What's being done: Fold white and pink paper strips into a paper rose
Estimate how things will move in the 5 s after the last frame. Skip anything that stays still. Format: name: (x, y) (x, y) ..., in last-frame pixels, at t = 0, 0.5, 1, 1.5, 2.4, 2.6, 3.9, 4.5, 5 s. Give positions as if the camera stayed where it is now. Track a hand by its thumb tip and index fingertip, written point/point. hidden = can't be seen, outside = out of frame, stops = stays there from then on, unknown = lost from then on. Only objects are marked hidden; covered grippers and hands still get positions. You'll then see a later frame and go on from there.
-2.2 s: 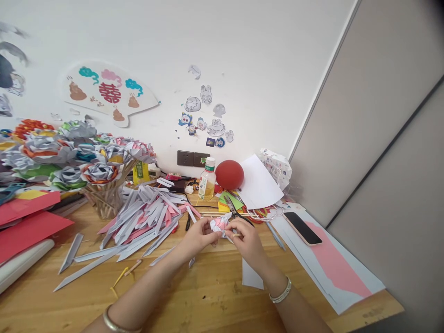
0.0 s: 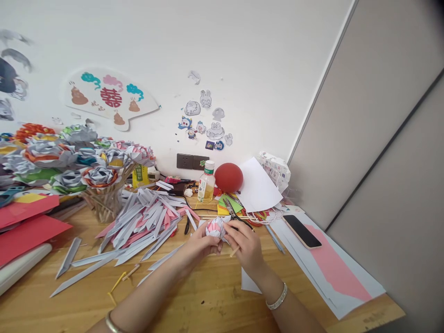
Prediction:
thin wooden stick: (234, 252) (237, 249) (236, 251) (234, 252) (236, 243) (235, 246) (234, 240) hidden hidden
left hand: (221, 238)/(221, 227) (225, 236)/(221, 231) (224, 235)/(220, 232) (226, 237)/(222, 236) (224, 237)/(219, 235) (222, 236)/(218, 235) (225, 239)/(219, 238) (224, 237)/(220, 234) (222, 235)/(222, 229)
right hand: (229, 235)/(221, 224) (228, 235)/(221, 230) (227, 236)/(222, 234) (228, 236)/(223, 237) (225, 236)/(224, 238) (226, 237)/(222, 237) (224, 236)/(224, 240) (226, 235)/(227, 233) (224, 238)/(225, 227)

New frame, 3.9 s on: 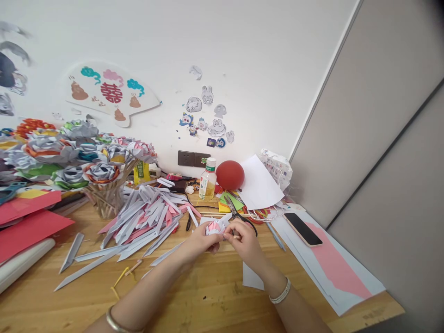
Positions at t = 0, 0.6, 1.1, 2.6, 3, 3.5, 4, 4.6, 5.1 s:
left hand: (227, 236)/(221, 235) (226, 234)/(222, 231) (224, 232)/(224, 226) (228, 240)/(223, 234) (225, 241)/(224, 233) (225, 240)/(224, 229) (227, 240)/(223, 226) (226, 241)/(218, 218) (224, 244)/(216, 217)
right hand: (225, 233)/(225, 237) (227, 232)/(229, 230) (225, 235)/(226, 224) (226, 233)/(227, 239) stops

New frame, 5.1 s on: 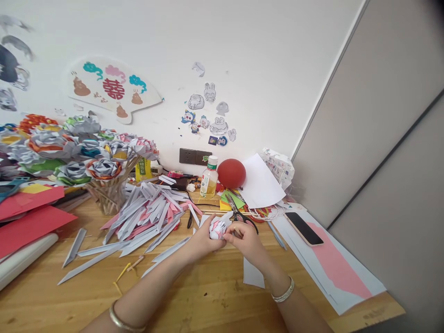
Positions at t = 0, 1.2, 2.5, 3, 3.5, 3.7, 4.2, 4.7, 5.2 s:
left hand: (225, 242)/(217, 215) (225, 245)/(213, 218) (224, 245)/(214, 216) (229, 236)/(226, 235) (229, 239)/(228, 232) (228, 240)/(227, 232) (228, 238)/(225, 232) stops
right hand: (224, 234)/(225, 239) (224, 237)/(225, 240) (223, 238)/(225, 241) (230, 230)/(229, 228) (227, 235)/(228, 236) (228, 234)/(228, 236) (227, 233)/(227, 236) stops

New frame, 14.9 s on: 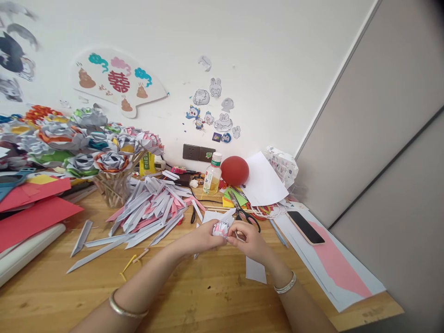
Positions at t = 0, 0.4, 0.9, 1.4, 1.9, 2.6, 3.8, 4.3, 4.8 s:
thin wooden stick: hidden hidden hidden hidden (251, 230) (249, 243) hidden hidden hidden
left hand: (226, 240)/(225, 235) (225, 241)/(226, 234) (227, 238)/(227, 225) (231, 236)/(228, 211) (233, 240)/(232, 228) (232, 238)/(232, 232) (233, 242)/(232, 237) stops
right hand: (228, 237)/(229, 240) (227, 237)/(229, 240) (241, 219)/(237, 224) (235, 224)/(234, 225) (238, 225)/(231, 222) (238, 229)/(232, 226) (236, 231)/(236, 235) stops

